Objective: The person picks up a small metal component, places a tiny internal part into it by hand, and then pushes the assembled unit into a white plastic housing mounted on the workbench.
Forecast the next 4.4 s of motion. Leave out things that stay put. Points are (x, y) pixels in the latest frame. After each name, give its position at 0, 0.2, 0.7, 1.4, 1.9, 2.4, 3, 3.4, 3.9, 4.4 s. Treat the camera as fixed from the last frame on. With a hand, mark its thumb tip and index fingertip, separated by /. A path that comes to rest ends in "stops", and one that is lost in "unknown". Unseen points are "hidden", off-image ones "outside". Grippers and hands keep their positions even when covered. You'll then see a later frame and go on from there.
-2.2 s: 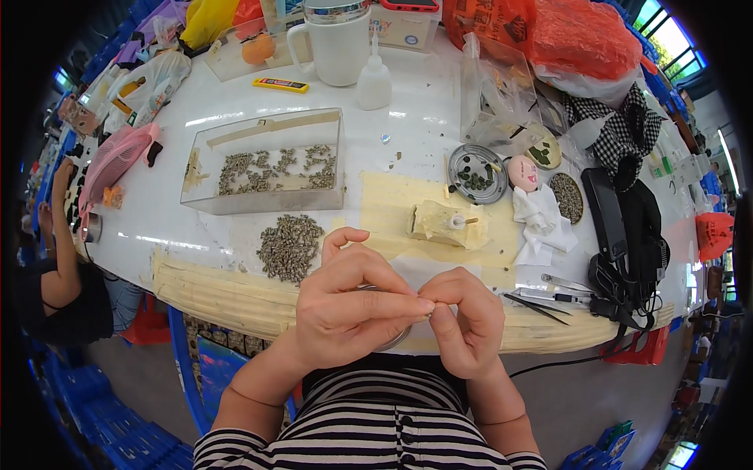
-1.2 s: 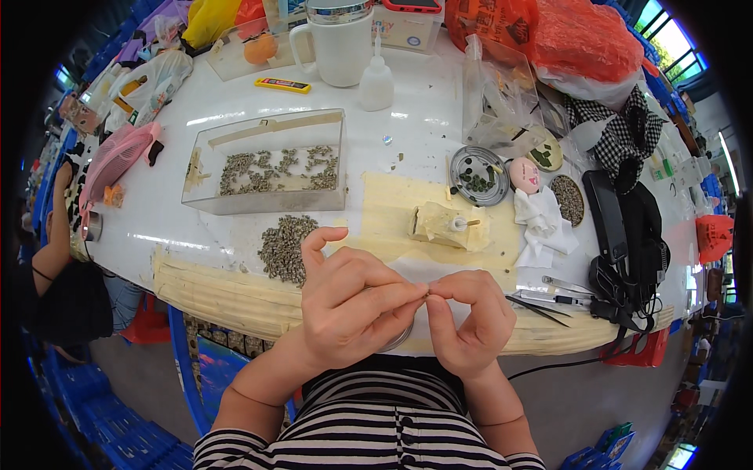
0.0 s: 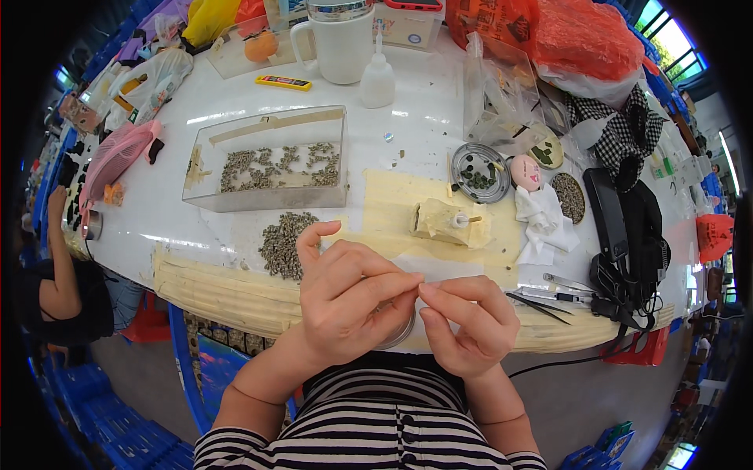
small metal component: (420, 283) (421, 283) (432, 295) (425, 289) (425, 289) (423, 286) (426, 288) (421, 284) (425, 288) (431, 292)
left hand: (405, 288)/(415, 280) (403, 290)/(409, 283) (413, 302)/(426, 292) (412, 296)/(421, 283) (413, 295)/(419, 287) (409, 292)/(416, 283) (410, 293)/(417, 287) (409, 290)/(413, 285) (410, 294)/(420, 287) (412, 300)/(420, 292)

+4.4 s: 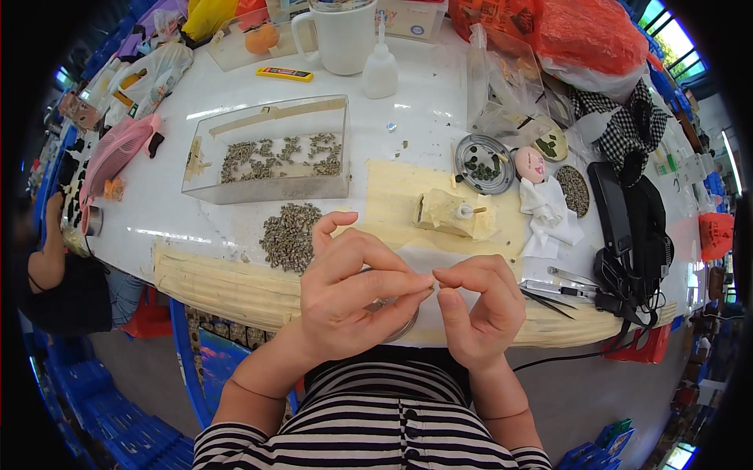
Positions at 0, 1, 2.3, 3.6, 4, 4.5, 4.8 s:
small metal component: (434, 286) (386, 305) hidden hidden hidden hidden hidden
small metal component: hidden hidden hidden (388, 282) (423, 269) (425, 267) (428, 265)
left hand: (415, 293)/(424, 285) (374, 310)/(377, 305) (302, 286)/(298, 274) (380, 279)/(370, 271) (411, 273)/(413, 253) (413, 278)/(415, 257) (412, 274)/(420, 252)
right hand: (430, 291)/(438, 273) (434, 312)/(437, 299) outside (450, 312)/(444, 292) (427, 269)/(424, 255) (430, 268)/(435, 259) (431, 271)/(440, 258)

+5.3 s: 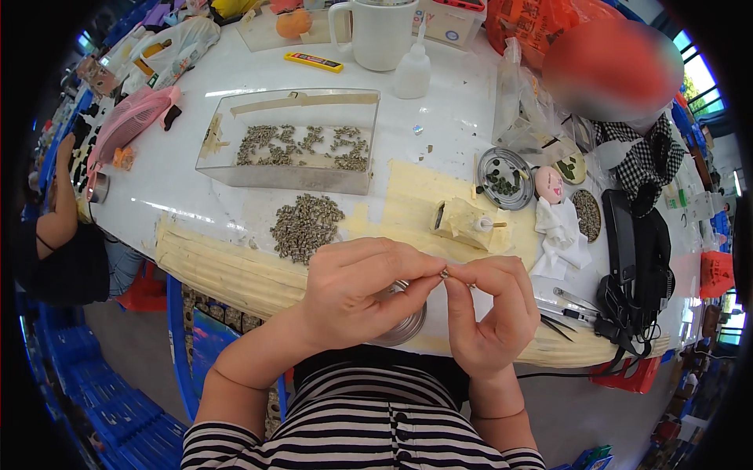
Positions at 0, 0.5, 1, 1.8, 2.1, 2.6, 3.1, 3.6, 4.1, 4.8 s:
small metal component: (445, 273) (436, 277) (436, 280) (441, 278) (439, 280) (435, 273) (431, 264) (428, 274) (435, 273) (437, 267)
left hand: (424, 279)/(437, 261) (422, 289)/(433, 274) (424, 294)/(430, 283) (422, 288)/(426, 272) (428, 287)/(426, 273) (426, 281)/(424, 264) (424, 270)/(422, 257) (419, 284)/(418, 279) (422, 285)/(426, 269) (423, 272)/(426, 258)
right hand: (442, 279)/(454, 267) (436, 279)/(447, 267) (437, 280)/(447, 272) (439, 278)/(448, 268) (439, 279)/(447, 268) (440, 278)/(446, 261) (435, 287)/(436, 256) (429, 287)/(436, 269) (438, 279)/(445, 268) (444, 275)/(447, 256)

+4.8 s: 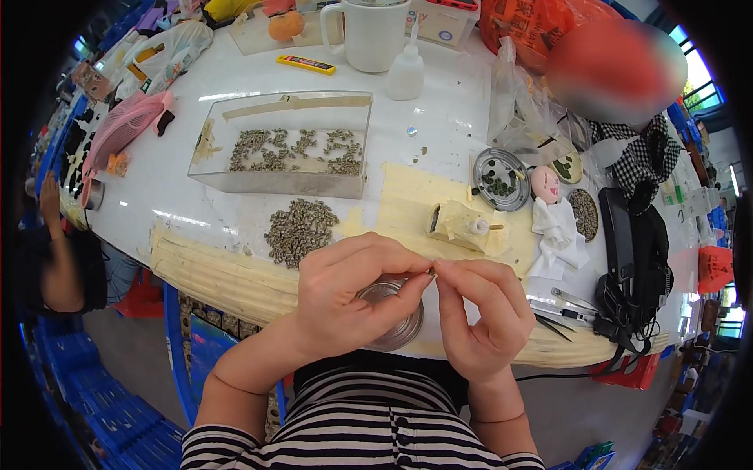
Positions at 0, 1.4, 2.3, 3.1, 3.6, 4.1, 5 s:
thin wooden glue applicator stick: (495, 227) (495, 227) (495, 225) (481, 217) (481, 217) (490, 260) (469, 272)
right hand: (441, 279)/(443, 260) (515, 234)/(527, 215) (506, 233)/(517, 222) (446, 289)/(446, 266) (497, 228)/(507, 208) (493, 257)/(499, 248) (487, 274)/(484, 260)

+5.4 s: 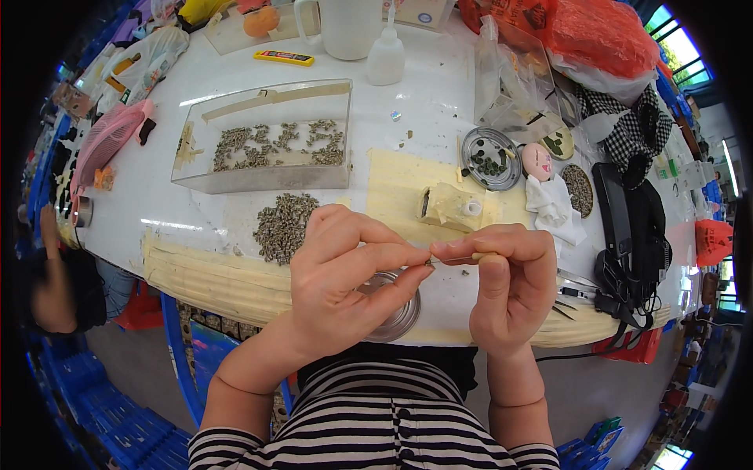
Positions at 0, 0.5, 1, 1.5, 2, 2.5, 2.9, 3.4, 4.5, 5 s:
small metal component: (428, 262) (426, 262) (430, 268) (423, 260) (425, 259) (426, 258) (438, 275) (432, 272) (439, 273) (438, 287)
thin wooden glue applicator stick: (464, 257) (486, 201) (475, 197) stops
right hand: (481, 259)/(481, 242) (496, 204)/(504, 195) (423, 280)/(421, 265) (420, 282)/(432, 263) (418, 293)/(425, 275) (420, 279)/(434, 255) (424, 285)/(436, 270) (424, 281)/(437, 263) (434, 279)/(436, 275) (436, 284)/(426, 282)

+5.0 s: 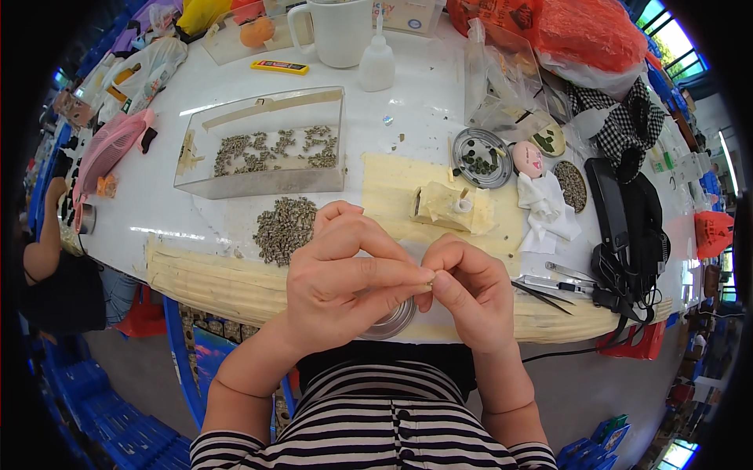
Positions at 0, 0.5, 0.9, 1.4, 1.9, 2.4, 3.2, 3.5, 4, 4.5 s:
small metal component: (431, 282) (425, 267) (416, 252) (418, 257) (416, 257) (430, 282) (411, 252) (414, 256) (425, 265) (415, 254)
left hand: (414, 292)/(419, 284) (406, 275)/(414, 261) (394, 266)/(402, 252) (395, 268)/(404, 255) (397, 266)/(402, 255) (407, 294)/(423, 276) (394, 268)/(399, 251) (395, 267)/(402, 256) (403, 270)/(414, 265) (397, 265)/(402, 256)
right hand: (429, 279)/(419, 278) (424, 272)/(429, 258) (415, 272)/(420, 251) (415, 272)/(423, 253) (417, 272)/(422, 250) (428, 288)/(423, 273) (411, 271)/(418, 248) (416, 271)/(419, 247) (423, 276)/(428, 259) (414, 276)/(417, 255)

